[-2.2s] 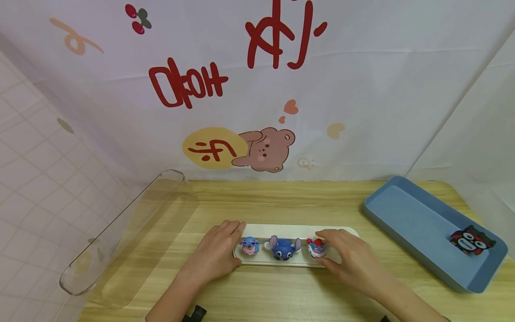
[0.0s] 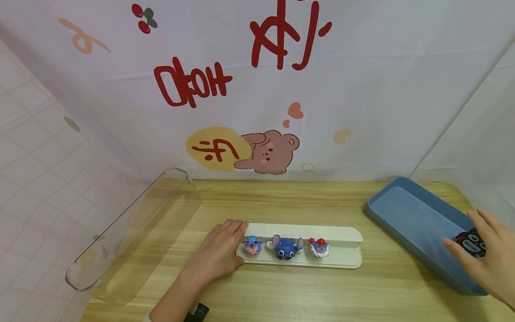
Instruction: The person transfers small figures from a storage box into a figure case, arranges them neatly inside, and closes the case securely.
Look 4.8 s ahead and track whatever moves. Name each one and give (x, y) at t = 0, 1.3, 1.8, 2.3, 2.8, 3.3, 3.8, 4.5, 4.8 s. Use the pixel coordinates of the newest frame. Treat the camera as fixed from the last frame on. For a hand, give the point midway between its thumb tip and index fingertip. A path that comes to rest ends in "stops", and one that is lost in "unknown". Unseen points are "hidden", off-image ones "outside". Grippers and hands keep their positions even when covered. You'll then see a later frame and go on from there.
black bear figure with red cheeks: (473, 243) (471, 242) (469, 239) (470, 237) (468, 234) (464, 229) (458, 225) (440, 222) (431, 223)
right hand: (465, 225) (474, 239) (477, 227) (475, 227) (474, 228) (471, 226) (465, 222) (447, 222) (437, 224)

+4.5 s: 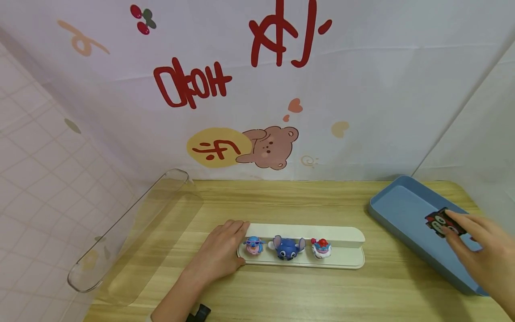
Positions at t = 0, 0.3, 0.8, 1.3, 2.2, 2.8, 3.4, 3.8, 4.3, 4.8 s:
black bear figure with red cheeks: (444, 223) (434, 223) (414, 225) (393, 229) (361, 242) (350, 246) (347, 249) stops
right hand: (453, 223) (441, 224) (422, 229) (401, 236) (368, 247) (356, 249) (348, 250) (349, 251) (350, 252) (354, 251)

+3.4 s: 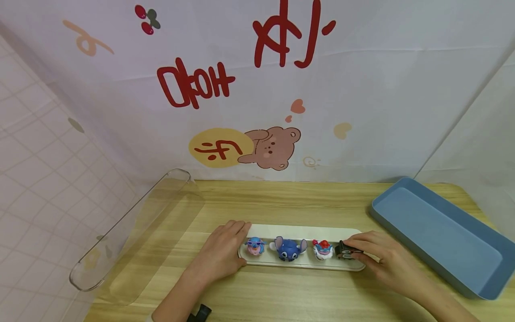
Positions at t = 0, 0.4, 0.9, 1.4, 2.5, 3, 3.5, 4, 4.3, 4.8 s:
right hand: (350, 252) (351, 253) (352, 254) (356, 253) (379, 238) (375, 241) (367, 257) (366, 262) stops

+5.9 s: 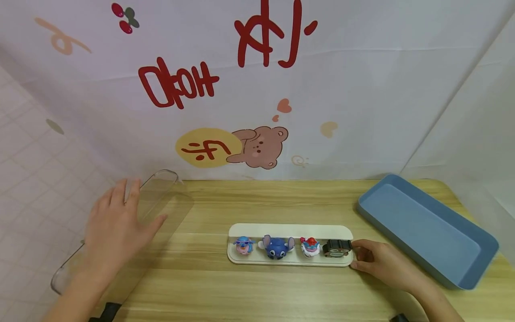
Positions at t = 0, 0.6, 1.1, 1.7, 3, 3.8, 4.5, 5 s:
clear plastic case cover: (126, 237) (126, 237) (126, 237) (123, 234) (172, 196) (214, 191) (258, 187) (284, 190)
left hand: (150, 200) (121, 225) (119, 233) (117, 230) (165, 201) (197, 195) (229, 189) (255, 190)

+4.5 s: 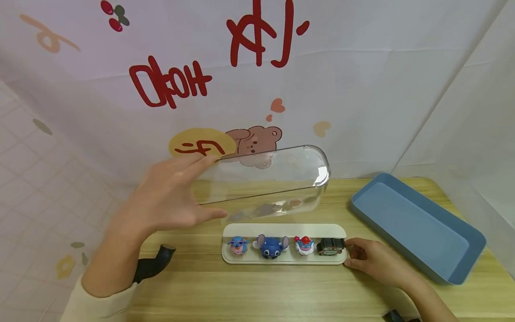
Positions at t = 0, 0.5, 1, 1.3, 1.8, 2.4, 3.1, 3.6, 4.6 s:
clear plastic case cover: (252, 186) (277, 189) (292, 195) (296, 198) (299, 208) (298, 219) (296, 225) stops
left hand: (223, 188) (249, 190) (263, 196) (269, 198) (273, 204) (279, 213) (280, 218) (279, 220) (279, 222)
right hand: (344, 257) (345, 256) (345, 257) (344, 256) (344, 258) (345, 263) (346, 264) (347, 266) (349, 267)

